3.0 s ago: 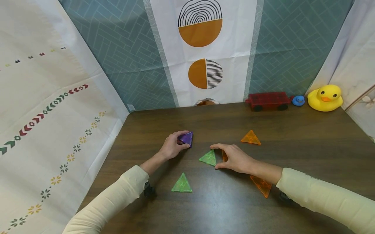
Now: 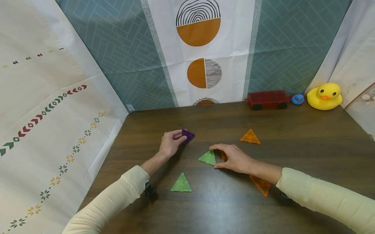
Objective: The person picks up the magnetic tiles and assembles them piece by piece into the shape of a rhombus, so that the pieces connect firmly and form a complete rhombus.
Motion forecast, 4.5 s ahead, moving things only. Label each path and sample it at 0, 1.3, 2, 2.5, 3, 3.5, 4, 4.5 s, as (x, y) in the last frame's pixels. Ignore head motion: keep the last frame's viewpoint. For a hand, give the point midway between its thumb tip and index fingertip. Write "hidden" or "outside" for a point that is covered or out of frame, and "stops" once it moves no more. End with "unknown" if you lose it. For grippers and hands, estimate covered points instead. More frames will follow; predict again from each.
purple triangular magnetic tile: (187, 136) (196, 139) (204, 146) (204, 148) stops
left hand: (185, 135) (193, 140) (200, 149) (201, 151) (202, 152) (204, 151) (204, 150) (200, 149)

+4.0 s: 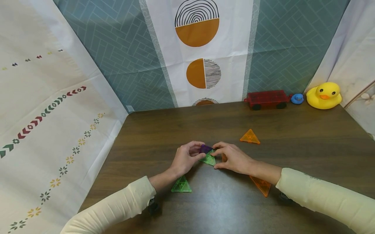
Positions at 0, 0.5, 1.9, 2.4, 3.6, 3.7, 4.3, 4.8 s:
left hand: (204, 150) (200, 149) (184, 177) (182, 182) stops

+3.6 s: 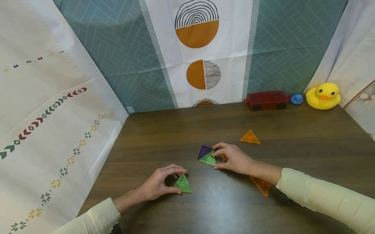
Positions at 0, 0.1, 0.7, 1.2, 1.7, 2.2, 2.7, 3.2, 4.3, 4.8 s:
green triangular magnetic tile: (183, 185) (183, 185) (183, 184) (183, 183) (184, 182) (188, 175) (193, 164) (200, 160) (208, 160) (208, 160)
left hand: (182, 183) (182, 183) (182, 180) (181, 181) (180, 182) (183, 175) (188, 164) (195, 160) (202, 161) (202, 161)

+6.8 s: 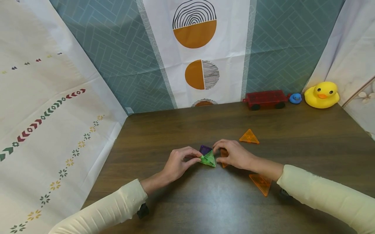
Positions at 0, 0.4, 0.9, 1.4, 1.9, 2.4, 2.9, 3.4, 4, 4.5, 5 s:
left hand: (200, 160) (200, 160) (200, 159) (200, 158) (200, 157) (200, 157) (198, 157) (198, 160) (198, 160) (198, 160) (195, 153)
right hand: (213, 158) (205, 148) (202, 151) (202, 151) (202, 151) (202, 152) (207, 151) (207, 157) (208, 157) (209, 154) (222, 143)

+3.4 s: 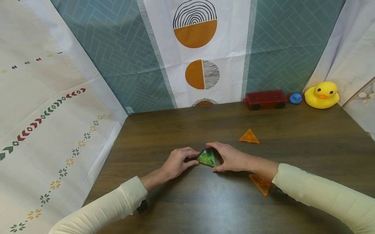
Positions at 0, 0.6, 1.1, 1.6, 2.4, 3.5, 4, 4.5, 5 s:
left hand: (198, 160) (198, 160) (198, 160) (195, 153) (205, 140) (225, 159) (228, 165) (229, 171) unknown
right hand: (207, 157) (208, 157) (209, 154) (222, 143) (246, 130) (247, 133) stops

